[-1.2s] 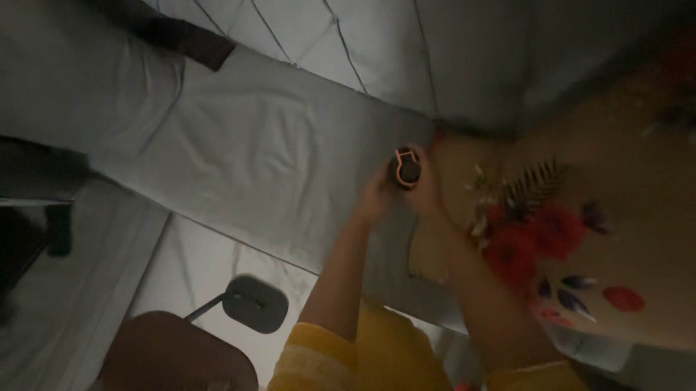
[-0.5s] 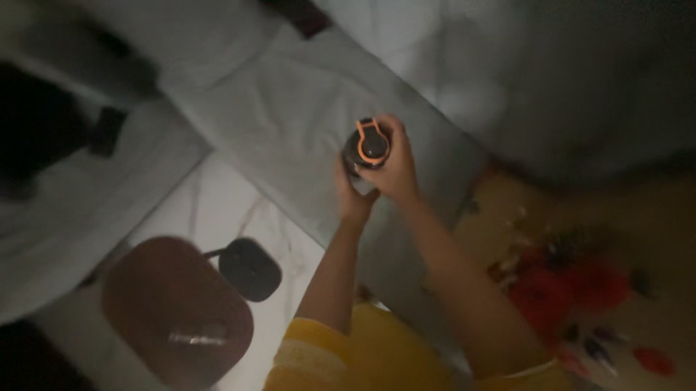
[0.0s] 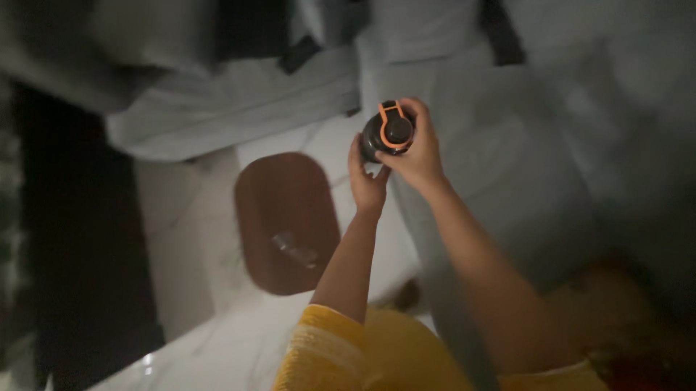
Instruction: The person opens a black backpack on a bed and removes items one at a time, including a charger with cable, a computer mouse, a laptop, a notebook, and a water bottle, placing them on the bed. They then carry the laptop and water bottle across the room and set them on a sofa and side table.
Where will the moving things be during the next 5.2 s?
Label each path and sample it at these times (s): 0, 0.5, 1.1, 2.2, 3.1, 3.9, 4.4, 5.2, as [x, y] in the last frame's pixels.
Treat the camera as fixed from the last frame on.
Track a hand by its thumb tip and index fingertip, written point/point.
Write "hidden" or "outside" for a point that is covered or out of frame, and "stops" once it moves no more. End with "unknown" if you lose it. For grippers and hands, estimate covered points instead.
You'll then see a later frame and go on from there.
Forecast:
black water bottle with orange lid loop: [388, 131] [362, 137] [346, 143] [340, 157] [340, 157] hidden hidden hidden
left hand: [391, 164]/[359, 134] [361, 156]/[339, 134] [352, 162]/[328, 137] [337, 244]/[313, 219] [63, 356]/[25, 340] outside outside outside
right hand: [376, 154]/[403, 101] [357, 159]/[371, 107] [342, 162]/[349, 118] [357, 235]/[379, 203] [48, 352]/[22, 322] outside outside outside

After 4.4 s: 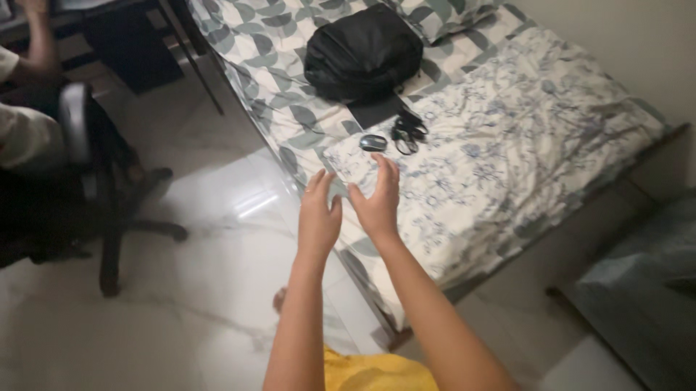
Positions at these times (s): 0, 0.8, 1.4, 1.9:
left hand: [337, 198]/[333, 172] [281, 88]/[285, 72] [296, 38]/[301, 22] [284, 24]/[292, 10]
right hand: [350, 185]/[374, 153] [293, 90]/[309, 62] [312, 41]/[330, 18] [296, 32]/[317, 12]

